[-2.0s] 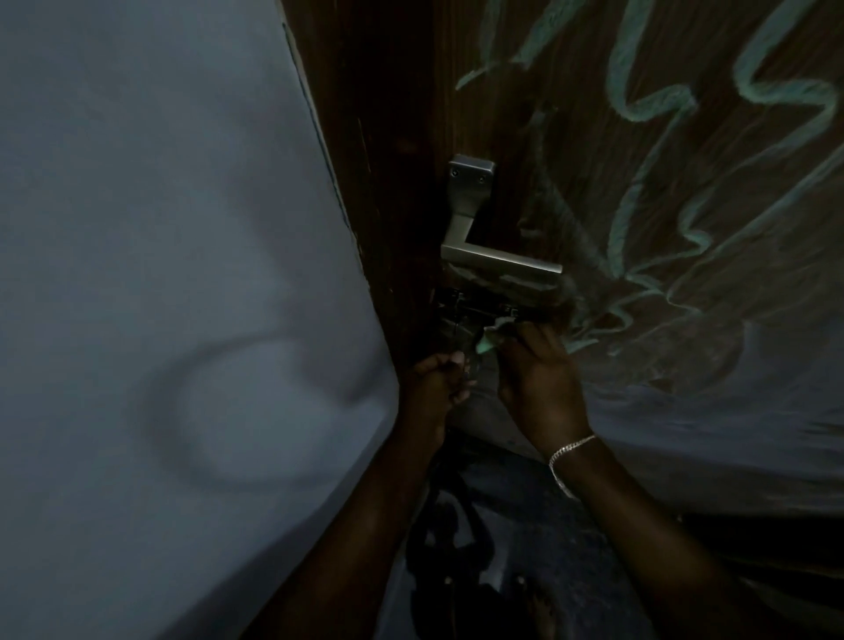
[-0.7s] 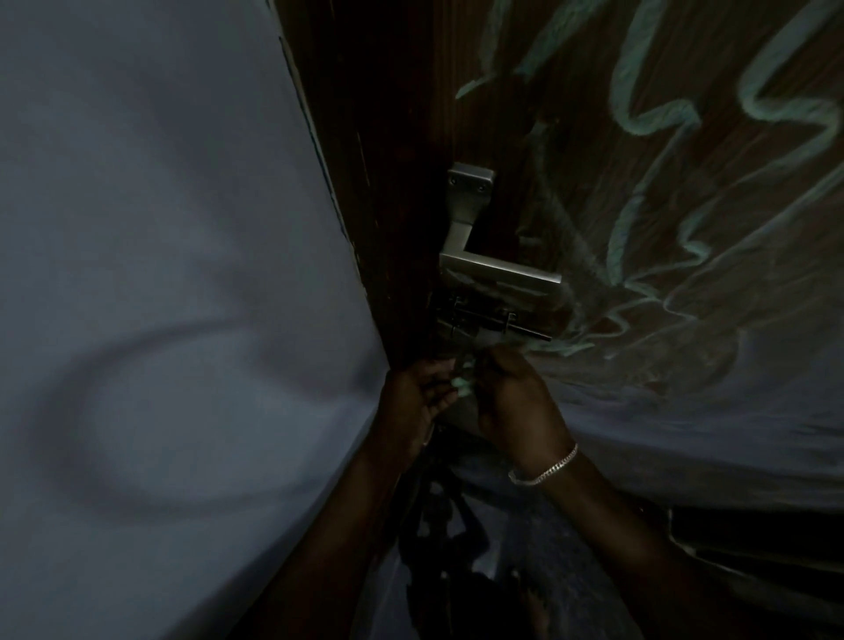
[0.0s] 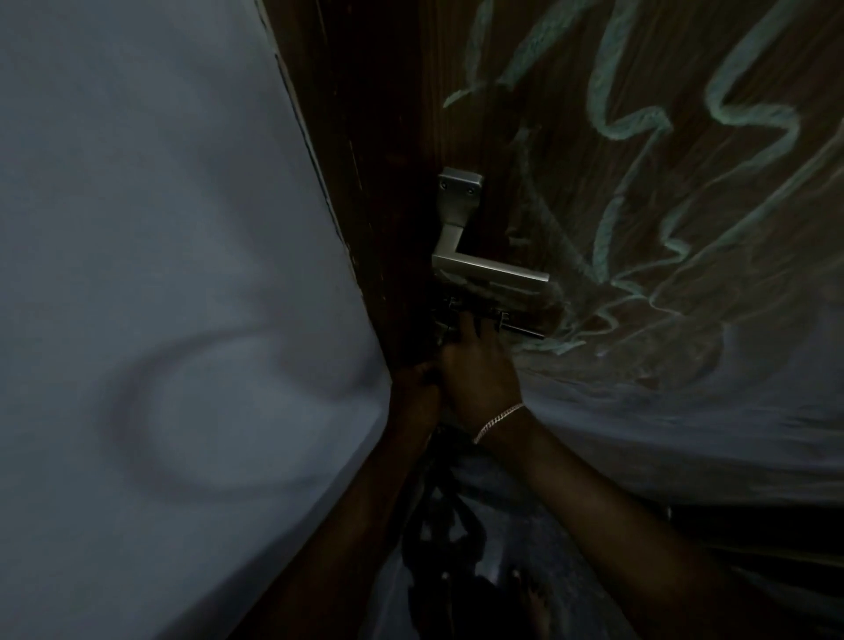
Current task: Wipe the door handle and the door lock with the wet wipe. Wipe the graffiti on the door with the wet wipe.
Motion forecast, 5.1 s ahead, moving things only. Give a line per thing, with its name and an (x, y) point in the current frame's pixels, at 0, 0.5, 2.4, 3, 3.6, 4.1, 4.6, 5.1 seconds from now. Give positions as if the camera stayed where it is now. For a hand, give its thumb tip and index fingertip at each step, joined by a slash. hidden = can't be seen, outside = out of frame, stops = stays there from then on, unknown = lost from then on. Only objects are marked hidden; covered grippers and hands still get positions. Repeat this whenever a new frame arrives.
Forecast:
green wet wipe: (468, 345) (475, 349) (460, 346) (507, 330) hidden outside outside outside
left hand: (440, 378)/(445, 375) (453, 383)/(456, 375) (444, 373)/(445, 368) (468, 324)/(458, 311) (460, 51)/(462, 37) (429, 8)/(447, 4) outside outside
right hand: (448, 360)/(454, 350) (488, 359)/(482, 346) (459, 374)/(458, 359) (525, 332)/(517, 340) outside outside outside outside

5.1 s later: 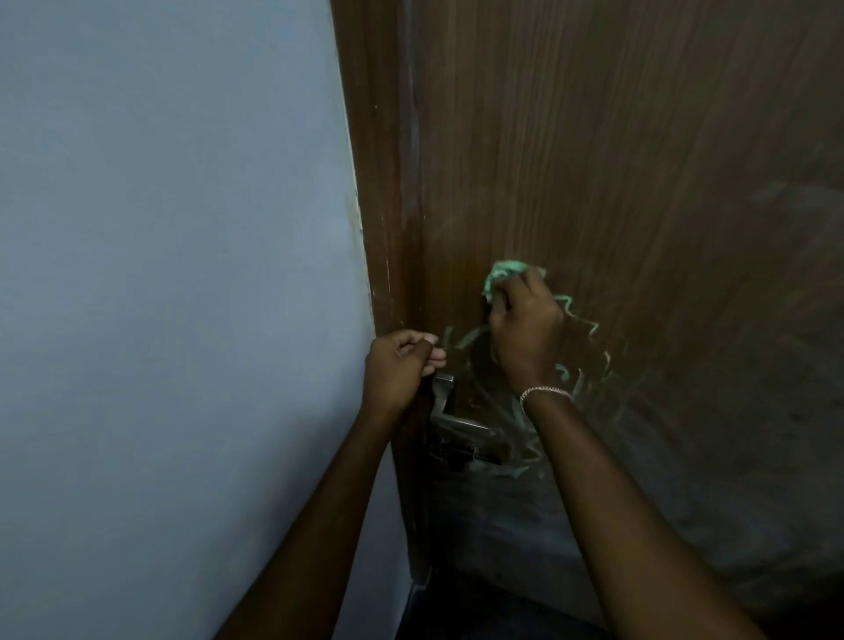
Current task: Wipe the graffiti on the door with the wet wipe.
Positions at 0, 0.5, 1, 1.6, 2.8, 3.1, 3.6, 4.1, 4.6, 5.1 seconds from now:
green wet wipe: (505, 274) (491, 279) (531, 303) (561, 295) (568, 346) (561, 320) (531, 354) (513, 313) (454, 321) (445, 356)
left hand: (427, 337)/(437, 340) (440, 329)/(450, 334) (458, 332)/(466, 339) (468, 333)/(477, 339) (480, 340)/(487, 346) (490, 350)/(491, 338) (485, 348)/(475, 324) (459, 349)/(452, 329) (439, 345)/(434, 325) (431, 345)/(427, 325)
right hand: (502, 297)/(500, 290) (493, 303)/(490, 291) (523, 330)/(520, 313) (555, 323)/(551, 310) (568, 367)/(562, 356) (555, 349)/(551, 336) (529, 378)/(524, 363) (510, 342)/(508, 324) (450, 350)/(450, 332) (440, 377)/(443, 364)

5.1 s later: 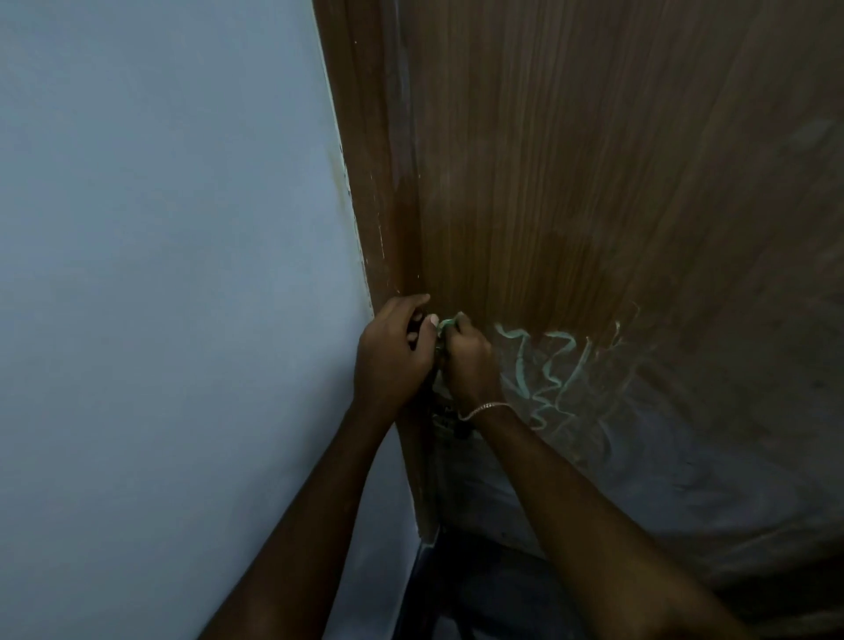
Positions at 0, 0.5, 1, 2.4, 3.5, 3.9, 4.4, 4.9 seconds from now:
green wet wipe: (447, 326) (490, 318) (501, 296) (530, 344) (602, 335) (626, 322) (625, 295) (594, 336)
left hand: (430, 316)/(426, 294) (432, 312)/(430, 295) (449, 332)/(449, 320) (466, 390)/(463, 388) (474, 386)/(477, 383) (501, 369)/(494, 367) (486, 385)/(483, 382) (493, 373)/(482, 369)
right hand: (442, 348)/(444, 334) (486, 340)/(489, 325) (498, 323)/(500, 307) (531, 362)/(528, 352) (602, 350)/(597, 342) (624, 338)/(620, 332) (614, 315)/(612, 307) (588, 355)/(590, 346)

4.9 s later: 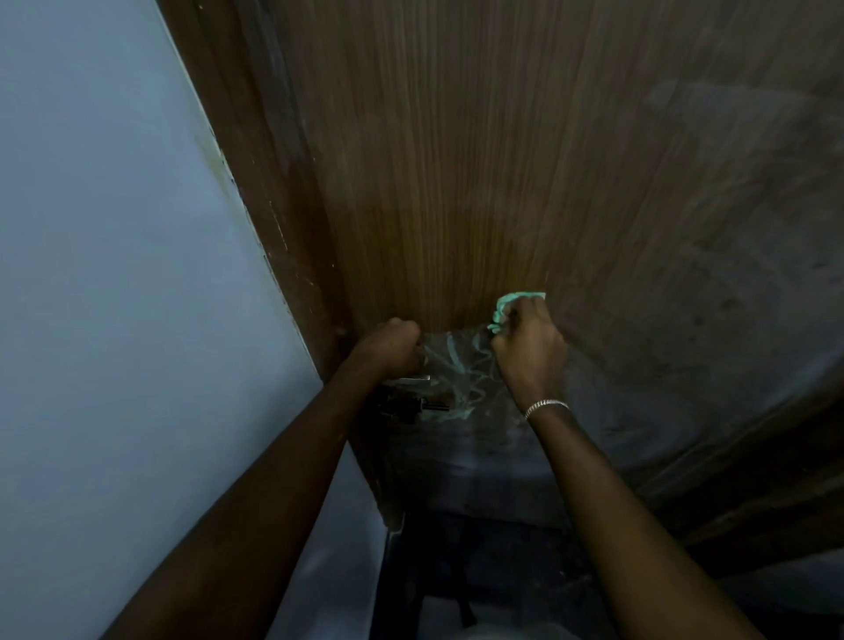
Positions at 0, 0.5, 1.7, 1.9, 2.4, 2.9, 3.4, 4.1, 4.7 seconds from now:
green wet wipe: (512, 305) (515, 313) (449, 328) (446, 347) (423, 325) (412, 349) (432, 345) (406, 342) (413, 347)
left hand: (425, 354)/(413, 352) (422, 349)/(411, 347) (396, 371)/(398, 374) (395, 371)/(398, 374) (396, 374)/(398, 377) (396, 371)/(400, 377) (398, 374)/(402, 373) stops
right hand: (508, 323)/(509, 315) (509, 325)/(507, 325) (446, 341)/(442, 343) (451, 353)/(444, 360) (422, 338)/(418, 335) (431, 371)/(423, 358) (441, 366)/(435, 351) (417, 357)/(415, 346) (430, 356)/(427, 343)

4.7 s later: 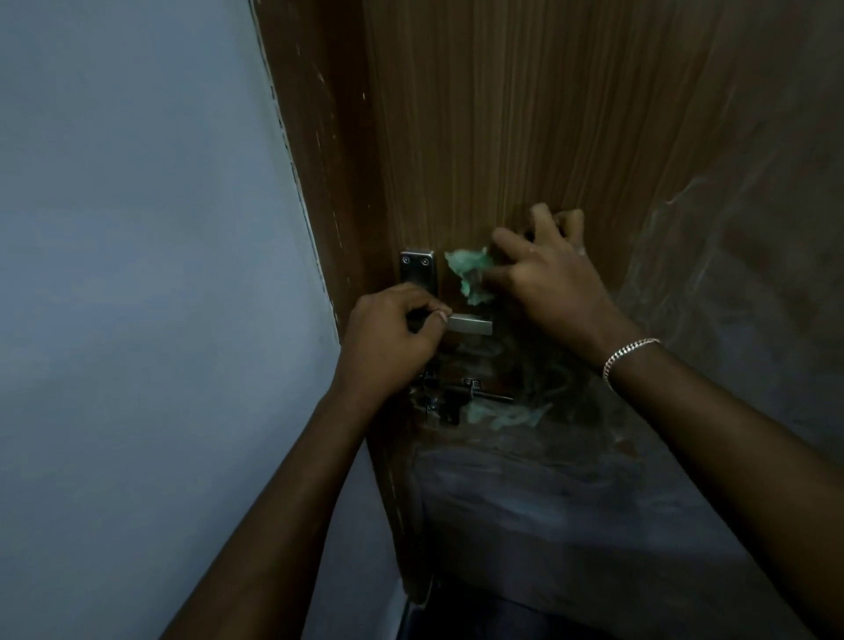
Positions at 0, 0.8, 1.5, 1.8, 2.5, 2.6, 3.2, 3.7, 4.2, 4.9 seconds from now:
green wet wipe: (470, 272) (480, 330) (464, 337) (461, 340) (544, 332) (570, 297) (574, 343) (588, 324) (540, 350) (505, 341)
right hand: (496, 286)/(491, 271) (484, 365)/(481, 330) (460, 352)/(457, 355) (457, 356)/(450, 354) (533, 329)/(537, 323) (562, 300)/(564, 299) (567, 340)/(568, 335) (584, 325)/(586, 321) (545, 363)/(543, 358) (503, 353)/(502, 345)

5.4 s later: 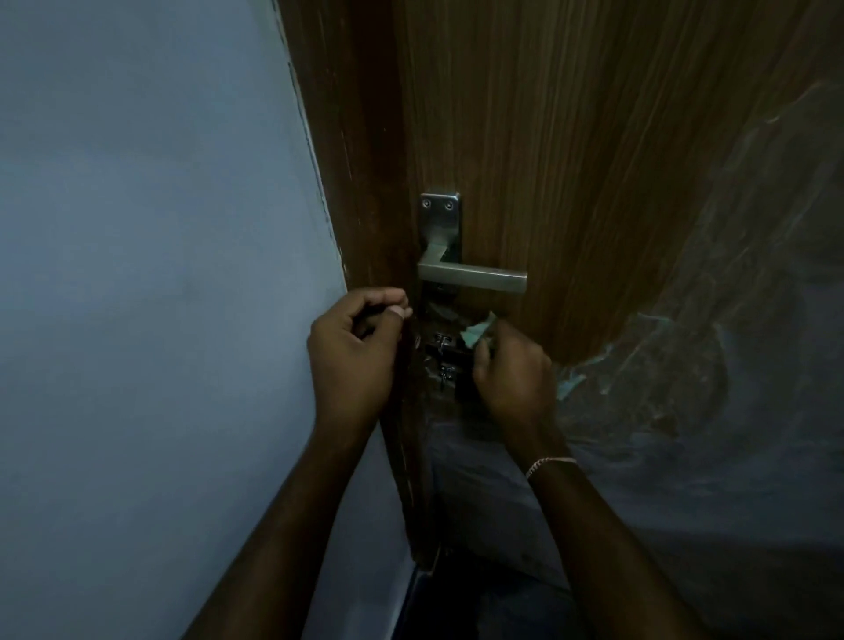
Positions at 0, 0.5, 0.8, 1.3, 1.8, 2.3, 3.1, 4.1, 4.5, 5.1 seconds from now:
green wet wipe: (477, 331) (436, 306) (436, 310) (603, 313) (612, 368) (654, 326) (579, 361) (557, 367) (507, 381) (523, 384)
left hand: (393, 308)/(401, 292) (392, 339)/(399, 323) (392, 337)/(402, 323) (425, 333)/(436, 321) (452, 338)/(465, 327) (451, 337)/(464, 326) (449, 347)/(460, 333) (466, 361)/(469, 343) (456, 355)/(467, 343) (457, 383)/(450, 376)
right hand: (486, 337)/(486, 338) (442, 318)/(440, 318) (442, 324)/(444, 318) (606, 331)/(604, 331) (617, 384)/(615, 367) (647, 337)/(655, 330) (585, 383)/(581, 369) (561, 382)/(561, 376) (515, 396)/(511, 395) (527, 398)/(524, 398)

